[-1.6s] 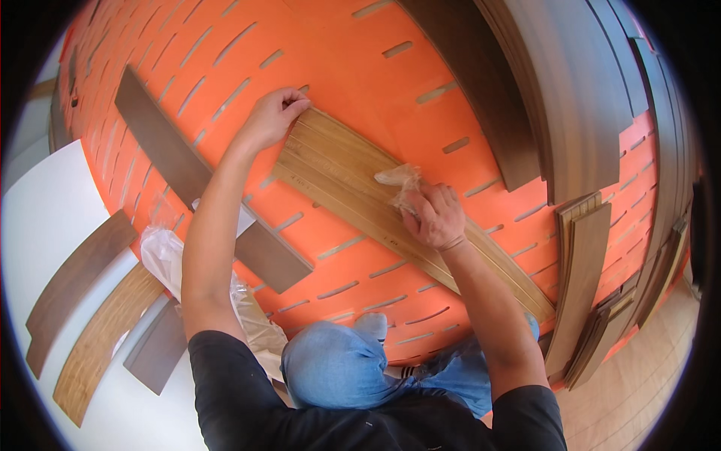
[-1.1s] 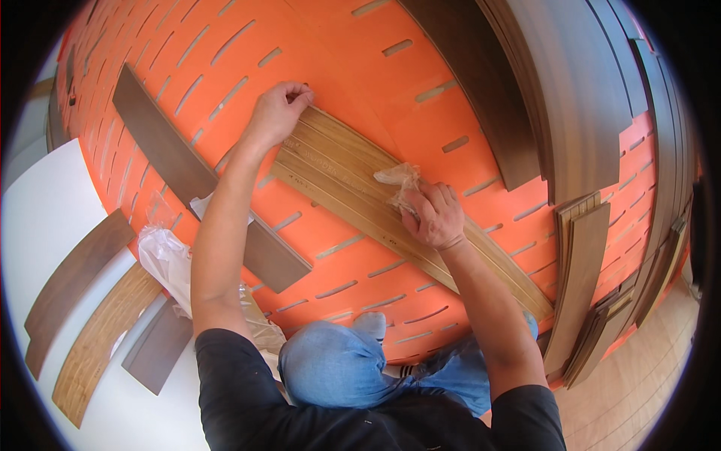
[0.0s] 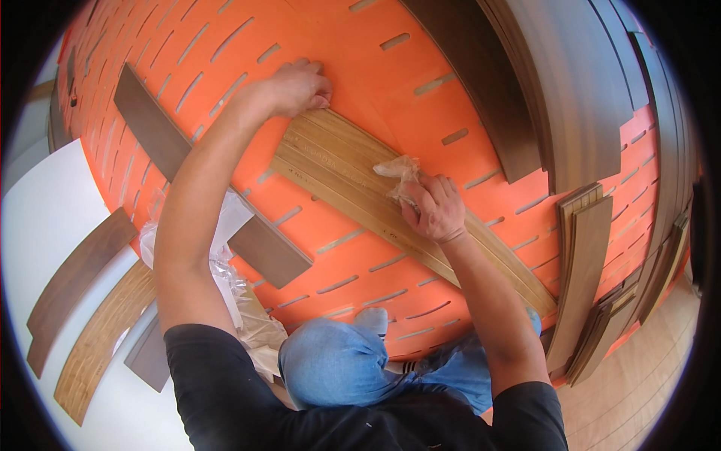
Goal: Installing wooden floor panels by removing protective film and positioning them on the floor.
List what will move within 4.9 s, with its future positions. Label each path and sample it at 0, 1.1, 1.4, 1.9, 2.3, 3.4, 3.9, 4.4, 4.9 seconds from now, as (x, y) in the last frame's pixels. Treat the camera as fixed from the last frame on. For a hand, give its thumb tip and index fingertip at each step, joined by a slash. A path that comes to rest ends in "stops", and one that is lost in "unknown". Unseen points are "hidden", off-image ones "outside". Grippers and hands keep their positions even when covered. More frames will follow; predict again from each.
crumpled wad of clear film: (402, 178) (402, 177) (401, 177) (401, 177) (401, 177) (405, 173) (436, 311) (423, 328) (389, 350)
left hand: (322, 103)/(318, 100) (321, 98)/(306, 95) (320, 101)/(307, 98) (303, 97)/(297, 108) (292, 102)/(288, 114) (343, 226)/(352, 206) (444, 318)/(443, 284) (429, 344)/(426, 323) (383, 357)/(370, 316)
right hand: (409, 200)/(410, 187) (410, 201)/(409, 187) (410, 202)/(409, 187) (411, 200)/(410, 185) (410, 201)/(410, 187) (413, 192)/(414, 180) (459, 293)/(421, 286) (440, 324)/(410, 303) (404, 348)/(382, 326)

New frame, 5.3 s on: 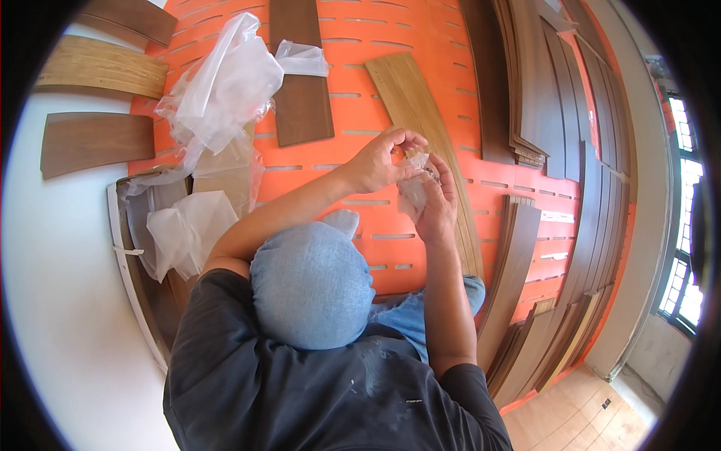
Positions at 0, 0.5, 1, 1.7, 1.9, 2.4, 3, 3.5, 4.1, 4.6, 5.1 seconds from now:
wooden floor plank with tan underside: (439, 160) (439, 160) (439, 160) (435, 176) (439, 180) (419, 180) (459, 103) (639, 259) (568, 342) (563, 425) (546, 299)
crumpled wad of clear film: (413, 185) (421, 189) (398, 178) hidden hidden hidden hidden hidden hidden hidden hidden
left hand: (420, 169)/(422, 143) (422, 166)/(436, 153) (393, 177)/(405, 174) (181, 103)/(174, 94) (171, 120)/(166, 103) (326, 189)/(332, 173) (381, 125)/(406, 96) (593, 314)/(614, 298) (508, 327)/(543, 336) (378, 187)/(398, 178) (331, 204)/(355, 189)
right hand: (427, 174)/(426, 157) (432, 181)/(434, 159) (406, 186)/(412, 153) (457, 211)/(470, 203) (460, 206)/(471, 202) (450, 203)/(456, 208) (511, 170)/(509, 173) (536, 321)/(578, 282) (542, 404)/(559, 382) outside (535, 323)/(546, 310)

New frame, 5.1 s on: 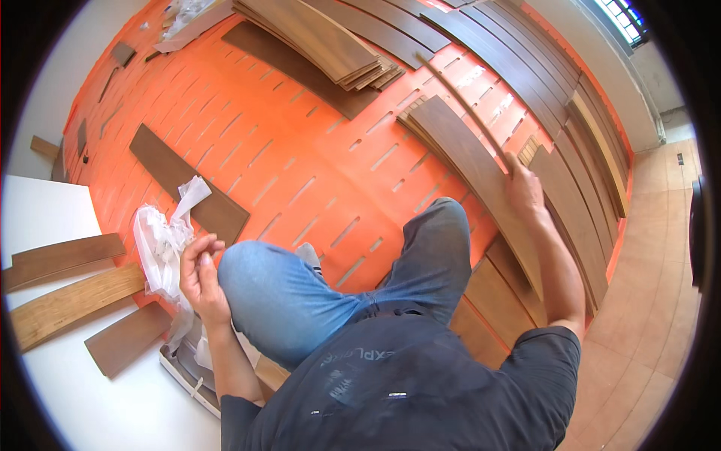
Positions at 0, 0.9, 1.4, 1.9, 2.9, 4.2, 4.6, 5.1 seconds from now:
wooden floor plank with tan underside: (496, 147) (490, 191) stops
wooden floor plank with printed underside: hidden hidden hidden (298, 362) (298, 362) (239, 357) (227, 315) (248, 243)
white translucent packing sheet: hidden hidden hidden (248, 326) (136, 251) (150, 280) stops
left hand: (205, 256)/(208, 239) (173, 263)/(174, 245) (175, 339)/(173, 330) (237, 364)/(234, 368) (109, 282)/(106, 286) (197, 288)/(199, 296) (187, 214)/(195, 226) (262, 307)/(238, 293)
right hand: (515, 173)/(510, 153) (439, 148)/(444, 135) (389, 255)/(380, 212) (421, 155)/(411, 147) (378, 173)/(376, 168) (299, 244)/(299, 239) (231, 302)/(225, 301) (231, 203)/(233, 203)

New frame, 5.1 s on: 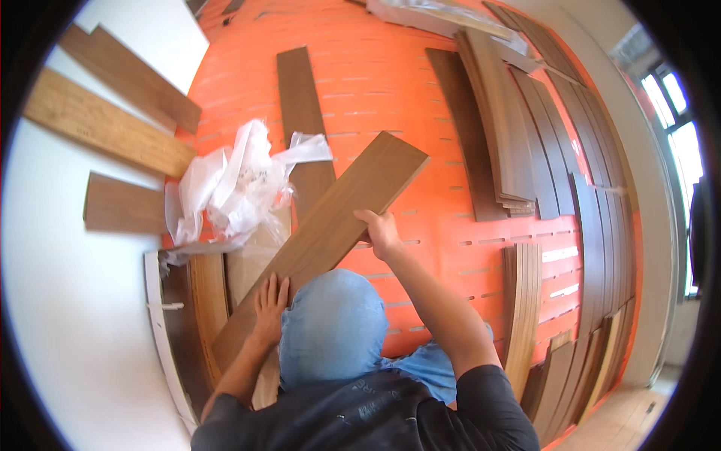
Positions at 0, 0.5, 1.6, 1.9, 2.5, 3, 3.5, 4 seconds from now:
wooden floor plank with printed underside: (321, 239) (321, 165) (422, 263) (413, 271) (399, 286) (390, 280) (384, 274) (391, 284)
left hand: (297, 306)/(286, 278) (255, 261)/(241, 248) (409, 173)/(416, 174) (409, 195)/(412, 193) (401, 214)/(416, 222) (390, 214)/(405, 228) (430, 244)/(434, 207) (417, 285)/(432, 269)
right hand: (357, 211)/(354, 208) (439, 260)/(428, 253) (485, 384)/(481, 366) (478, 388)/(470, 373) (462, 400)/(453, 385) (448, 397)/(440, 385) stops

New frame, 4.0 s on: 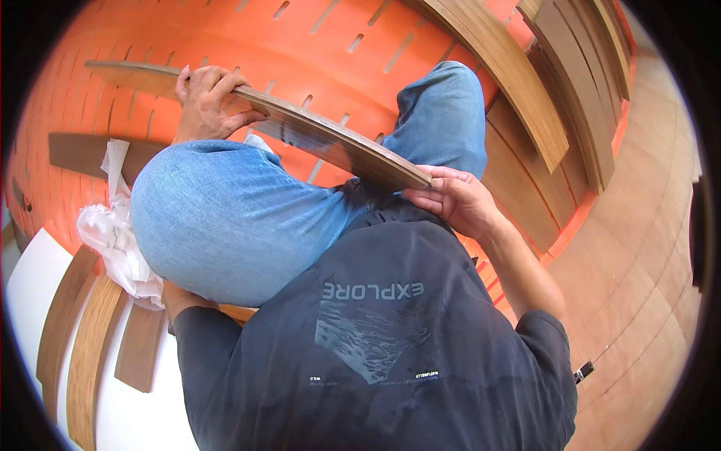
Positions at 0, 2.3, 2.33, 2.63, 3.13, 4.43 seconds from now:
wooden floor plank with printed underside: (276, 121) (281, 113) (280, 113) (280, 113) (282, 111) (276, 56)
left hand: (258, 114)/(245, 86) (267, 103)/(257, 68) (267, 103)/(257, 68) (268, 102)/(259, 68) (270, 103)/(259, 68) (289, 46)/(280, 10)
right hand: (435, 177)/(414, 169) (442, 160)/(444, 157) (440, 160)/(442, 158) (440, 157)/(444, 161) (441, 156)/(451, 149) (451, 77)/(459, 77)

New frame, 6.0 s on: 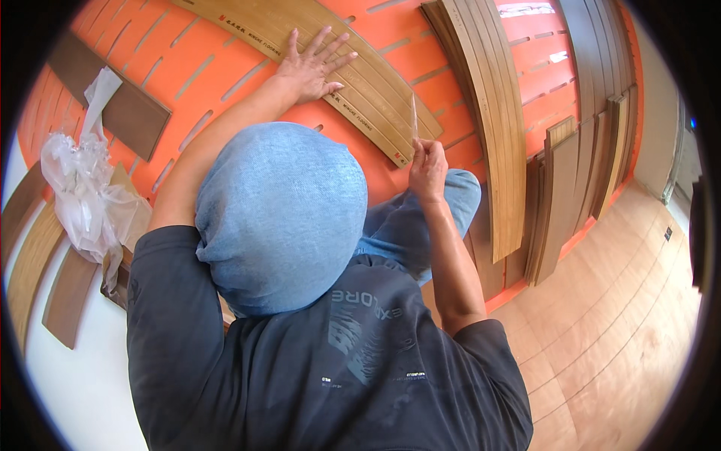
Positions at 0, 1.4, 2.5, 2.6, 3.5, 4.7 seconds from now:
wooden floor plank with printed underside: hidden hidden (293, 27) (287, 27) (254, 19) (271, 3)
long strip of clear protective film: (415, 118) (382, 100) (376, 121) (369, 119) (319, 117) (307, 61)
right hand: (418, 144)/(420, 145) (383, 113)/(389, 116) (383, 136)/(391, 129) (378, 141)/(385, 133) (357, 168)/(365, 145) (307, 52)/(314, 65)

